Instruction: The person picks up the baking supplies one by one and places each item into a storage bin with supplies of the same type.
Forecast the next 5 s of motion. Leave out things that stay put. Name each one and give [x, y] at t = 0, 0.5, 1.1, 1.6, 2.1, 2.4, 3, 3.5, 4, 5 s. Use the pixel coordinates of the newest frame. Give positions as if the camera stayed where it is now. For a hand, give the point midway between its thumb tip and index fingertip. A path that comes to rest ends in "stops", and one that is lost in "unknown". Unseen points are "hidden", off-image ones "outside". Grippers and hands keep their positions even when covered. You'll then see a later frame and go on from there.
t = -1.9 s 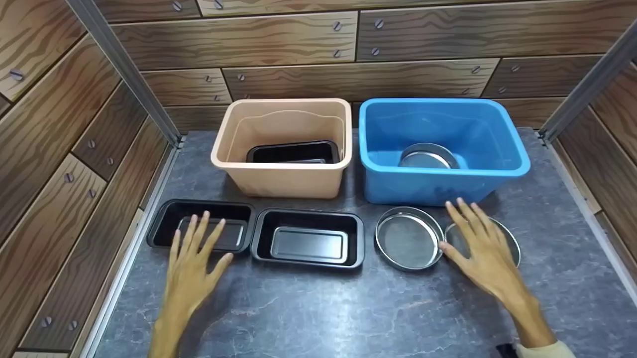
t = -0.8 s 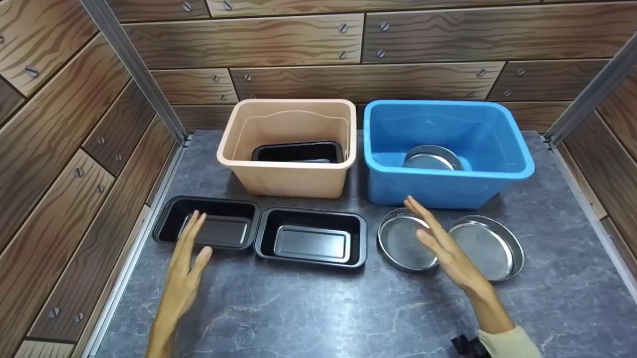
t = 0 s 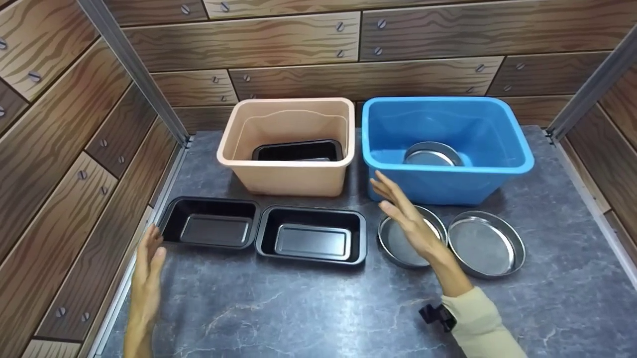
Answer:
left hand: [172, 238] [163, 246] [166, 241] [169, 232] [178, 228] [182, 227] [177, 229] [172, 235] [171, 237] [162, 235]
right hand: [388, 192] [370, 181] [356, 169] [351, 161] [346, 160] stops

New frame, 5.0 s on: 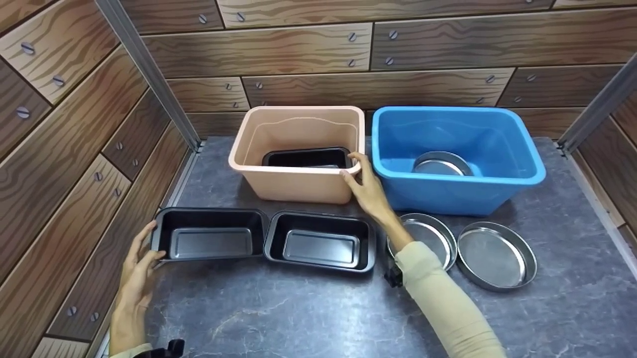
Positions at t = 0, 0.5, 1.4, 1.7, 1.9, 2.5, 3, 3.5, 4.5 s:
black rectangular loaf pan: [210, 234] [202, 230] [198, 194] [208, 172] [216, 160] [237, 141] [261, 143] [277, 145] [298, 147]
left hand: [173, 238] [163, 237] [153, 211] [162, 193] [171, 181] [199, 155] [226, 149] [248, 145] [275, 144]

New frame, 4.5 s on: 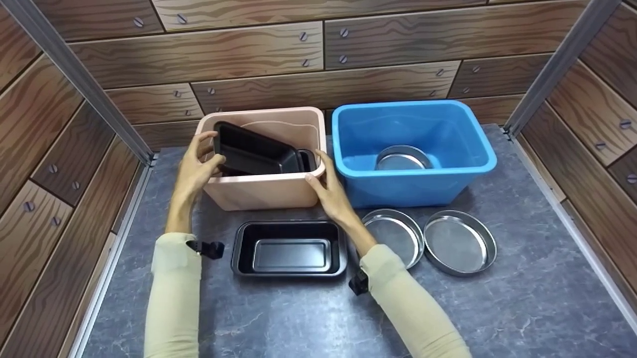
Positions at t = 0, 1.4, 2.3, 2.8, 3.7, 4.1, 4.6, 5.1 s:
black rectangular loaf pan: [258, 153] [260, 166] stops
left hand: [233, 152] [235, 152] [234, 188] [235, 210] [235, 238] [243, 246] [253, 252] [254, 251]

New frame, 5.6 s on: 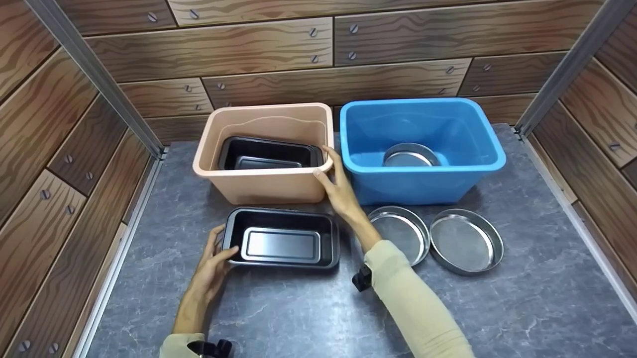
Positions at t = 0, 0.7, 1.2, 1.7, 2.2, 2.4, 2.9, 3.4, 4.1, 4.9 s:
black rectangular loaf pan: [281, 238] [272, 239] [261, 236] [248, 227] [238, 213] [235, 205] [226, 183] [224, 159] [228, 147] [232, 141]
left hand: [247, 240] [234, 238] [224, 238] [206, 231] [192, 222] [187, 216] [179, 201] [180, 184] [190, 166] [201, 155]

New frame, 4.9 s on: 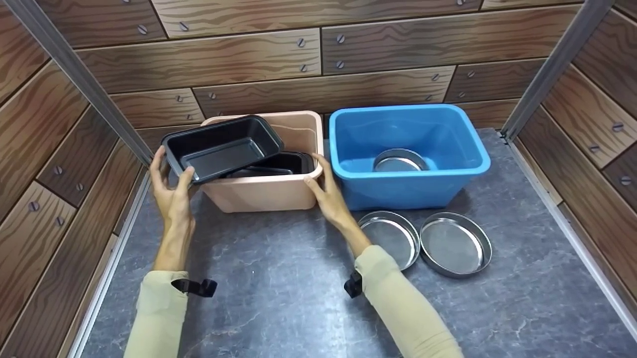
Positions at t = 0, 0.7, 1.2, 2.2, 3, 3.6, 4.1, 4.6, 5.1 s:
black rectangular loaf pan: [222, 149] [228, 150] [235, 156] [251, 159] stops
left hand: [191, 164] [200, 160] [212, 157] [230, 157] [233, 162] [233, 164] [245, 178] [283, 189] [325, 196]

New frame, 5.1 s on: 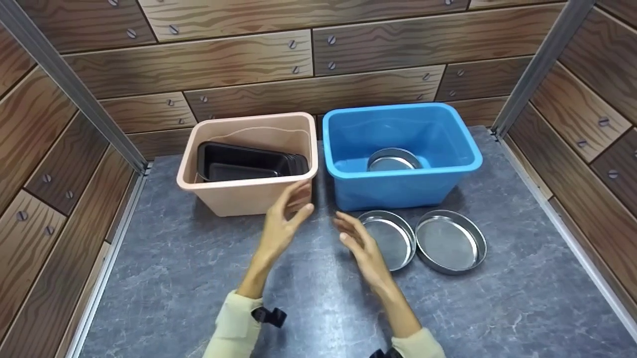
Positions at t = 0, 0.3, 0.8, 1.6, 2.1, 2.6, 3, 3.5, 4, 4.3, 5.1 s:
round steel sieve: [450, 242] [450, 242] [450, 242] [450, 242] [451, 241] [450, 240] [449, 242] [454, 243] [469, 219] [485, 203] [461, 152]
left hand: [320, 197] [337, 189] [341, 180] [346, 171] [352, 164] stops
right hand: [348, 226] [367, 229] [411, 231] [484, 243] [484, 252] [480, 254] [485, 251] [484, 253] [495, 236] [512, 223] [488, 167]

